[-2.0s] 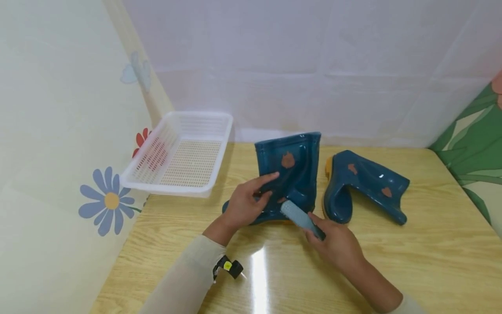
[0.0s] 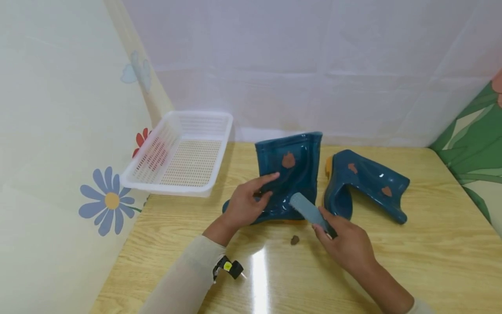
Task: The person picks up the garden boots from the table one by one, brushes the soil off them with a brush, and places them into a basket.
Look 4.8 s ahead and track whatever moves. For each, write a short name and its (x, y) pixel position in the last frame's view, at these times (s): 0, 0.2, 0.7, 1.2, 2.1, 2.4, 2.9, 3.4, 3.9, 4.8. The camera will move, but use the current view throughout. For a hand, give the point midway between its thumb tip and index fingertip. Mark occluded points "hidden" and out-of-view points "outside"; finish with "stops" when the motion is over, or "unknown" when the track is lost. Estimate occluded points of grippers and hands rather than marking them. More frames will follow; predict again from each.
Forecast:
light blue scrubbing brush: (312, 214) (313, 214) (313, 189) (307, 174) (308, 176) (313, 174) (311, 177) (304, 175) (309, 174) (303, 179)
right hand: (309, 217) (309, 216) (312, 194) (305, 178) (307, 180) (310, 179) (308, 182) (302, 180) (307, 181) (302, 182)

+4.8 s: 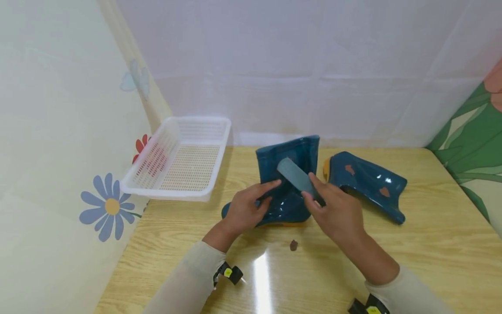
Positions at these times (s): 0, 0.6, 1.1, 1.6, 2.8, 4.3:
light blue scrubbing brush: (300, 181) (310, 175) (310, 180) (305, 174) (311, 179) (316, 174)
right hand: (300, 184) (306, 182) (307, 185) (303, 181) (309, 184) (313, 179)

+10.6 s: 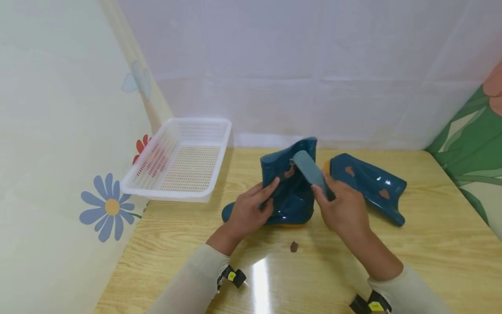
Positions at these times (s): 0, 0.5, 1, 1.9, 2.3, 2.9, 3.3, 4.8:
light blue scrubbing brush: (313, 174) (312, 181) (310, 177) (311, 188) (313, 183) (312, 198) (311, 194) (310, 209)
right hand: (310, 179) (309, 185) (308, 183) (308, 193) (311, 189) (308, 202) (308, 198) (306, 212)

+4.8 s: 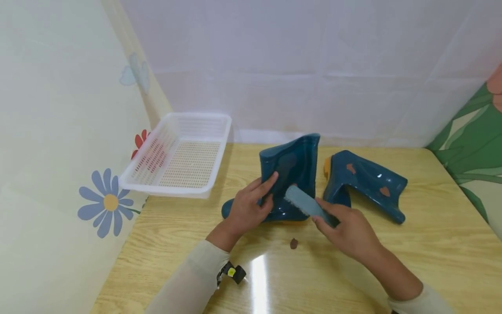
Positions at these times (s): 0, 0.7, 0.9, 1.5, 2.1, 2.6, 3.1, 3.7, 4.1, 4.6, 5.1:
dark teal rubber garden boot: (285, 183) (285, 183) (286, 183) (286, 183) (286, 182) (283, 185) (280, 195) (280, 194) (279, 194) (279, 191) (279, 190)
light blue scrubbing brush: (311, 207) (307, 231) (308, 219) (311, 218) (319, 223) (322, 225) (323, 224) (323, 224) (325, 224) stops
brown clump of soil: hidden (288, 215) (285, 220) (276, 234) stops
left hand: (266, 185) (266, 185) (266, 185) (266, 186) (267, 183) (264, 193) (261, 201) (249, 212) (248, 210) (247, 202) (248, 200)
right hand: (306, 210) (301, 231) (304, 222) (307, 222) (314, 226) (317, 227) (317, 227) (319, 227) stops

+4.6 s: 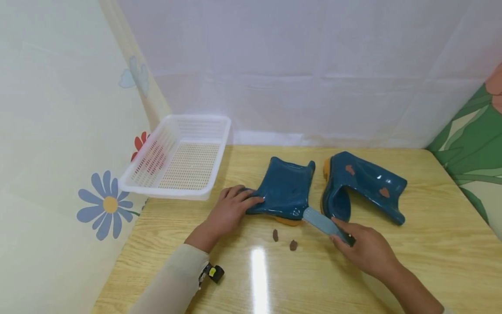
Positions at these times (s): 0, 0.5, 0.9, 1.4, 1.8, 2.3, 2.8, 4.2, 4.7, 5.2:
dark teal rubber garden boot: (278, 193) (279, 192) (279, 191) (277, 190) (277, 187) (277, 186) (277, 185) (268, 186) stops
left hand: (246, 203) (248, 201) (248, 204) (244, 198) (242, 193) (275, 207) (288, 221) (246, 218) (252, 219) (268, 221)

